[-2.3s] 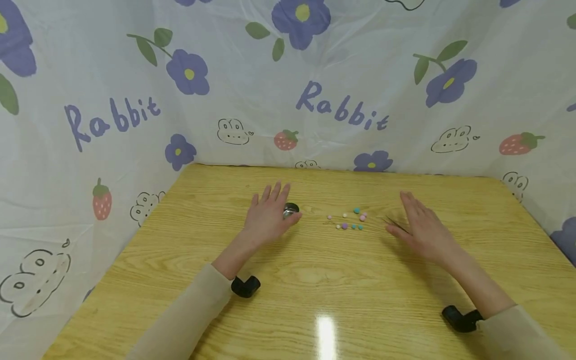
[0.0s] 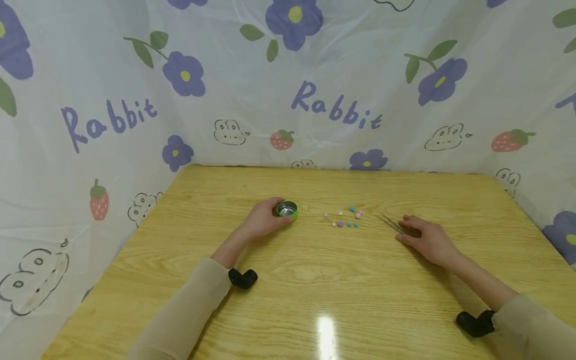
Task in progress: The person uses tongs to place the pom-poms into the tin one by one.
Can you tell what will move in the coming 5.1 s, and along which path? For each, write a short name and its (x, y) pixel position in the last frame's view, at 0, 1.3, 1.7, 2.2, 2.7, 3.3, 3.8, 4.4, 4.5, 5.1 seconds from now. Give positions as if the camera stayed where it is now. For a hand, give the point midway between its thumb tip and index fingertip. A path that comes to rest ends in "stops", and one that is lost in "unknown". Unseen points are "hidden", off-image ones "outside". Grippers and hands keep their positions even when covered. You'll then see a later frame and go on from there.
small green round tin: (287, 211) (294, 212) (295, 213) (296, 212) (296, 213) (296, 213) (297, 213) stops
metal tweezer tongs: (399, 227) (392, 223) (395, 223) (399, 214) (396, 211) (392, 213) (385, 220) (382, 226) stops
left hand: (280, 208) (290, 210) (289, 211) (289, 211) stops
right hand: (387, 227) (387, 227) (388, 225) (391, 216) (388, 214) (383, 215) (375, 222) (375, 227) stops

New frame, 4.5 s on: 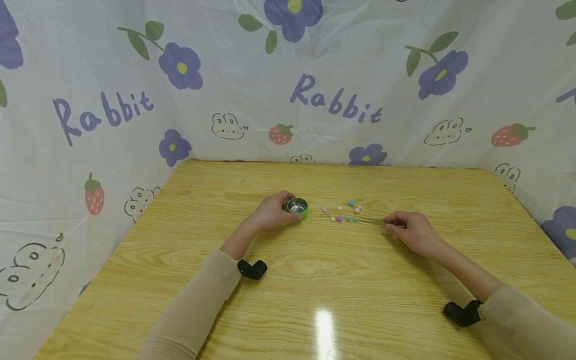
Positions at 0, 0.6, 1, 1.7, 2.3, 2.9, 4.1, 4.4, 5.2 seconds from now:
metal tweezer tongs: (382, 221) (380, 222) (380, 221) (377, 217) (354, 206) (333, 203) (326, 203) (326, 203) (341, 203)
small teal pom-pom: (356, 220) (356, 220) (355, 219) (353, 215) (330, 203) (310, 200) (303, 203) hidden hidden
right hand: (374, 223) (372, 224) (371, 224) (369, 219) (346, 211) (327, 208) (321, 206) (322, 206) (333, 205)

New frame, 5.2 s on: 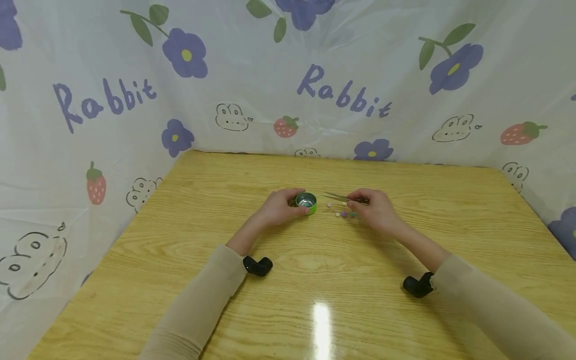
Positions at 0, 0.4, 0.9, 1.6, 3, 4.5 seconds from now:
metal tweezer tongs: (347, 199) (363, 200) (380, 202) (386, 208) (383, 208) (363, 192)
large pink pom-pom: (362, 206) (362, 206) (362, 206) (362, 206) (361, 205) (340, 188)
right hand: (339, 201) (355, 203) (372, 205) (376, 211) (377, 212) (356, 197)

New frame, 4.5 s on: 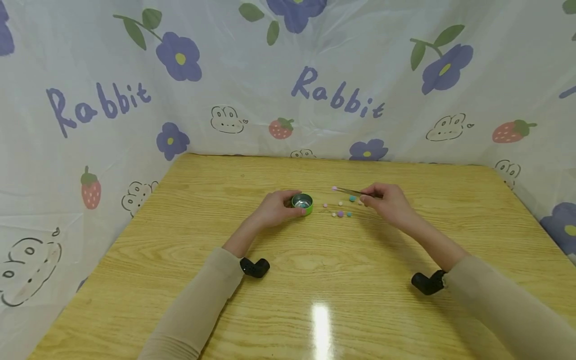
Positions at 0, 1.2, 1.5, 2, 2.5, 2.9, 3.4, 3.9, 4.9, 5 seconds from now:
metal tweezer tongs: (358, 192) (327, 200) (327, 200) (331, 198) (346, 197) (361, 197) (373, 196) (376, 199) (382, 202) (382, 203)
large pink pom-pom: (335, 188) (305, 197) (305, 198) hidden hidden hidden hidden hidden hidden hidden
right hand: (351, 197) (323, 203) (322, 203) (325, 202) (338, 200) (352, 199) (364, 199) (367, 201) (374, 206) (374, 206)

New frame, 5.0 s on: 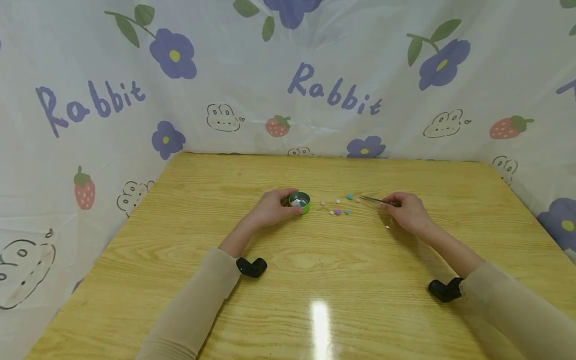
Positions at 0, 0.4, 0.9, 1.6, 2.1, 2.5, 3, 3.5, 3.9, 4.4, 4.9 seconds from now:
metal tweezer tongs: (380, 201) (380, 202) (380, 203) (380, 203) (380, 199) (370, 195) (361, 192) (350, 193) (335, 198) (325, 201) (323, 202)
small pink pom-pom: (358, 200) (358, 200) (358, 200) (358, 199) (360, 194) (349, 190) (339, 187) (328, 188) (314, 195) (303, 198) (301, 199)
right hand: (372, 204) (372, 206) (372, 207) (372, 206) (372, 203) (363, 199) (355, 196) (344, 198) (331, 202) (321, 204) (318, 206)

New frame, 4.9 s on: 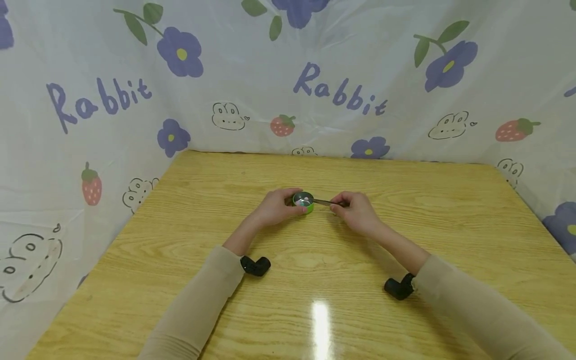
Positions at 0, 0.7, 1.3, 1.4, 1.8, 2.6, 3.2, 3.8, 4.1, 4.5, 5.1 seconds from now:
metal tweezer tongs: (327, 202) (334, 201) (360, 199) (366, 199) (378, 199) (375, 201) (373, 200) (374, 201) (372, 199) (367, 197) (358, 195)
large teal pom-pom: (354, 197) (354, 197) (354, 197) (354, 197) (354, 197) (354, 197) (354, 197) (353, 198) (352, 196) (347, 193) (336, 190)
right hand: (322, 206) (328, 204) (353, 202) (357, 202) (369, 202) (368, 203) (367, 204) (367, 204) (366, 202) (360, 200) (351, 199)

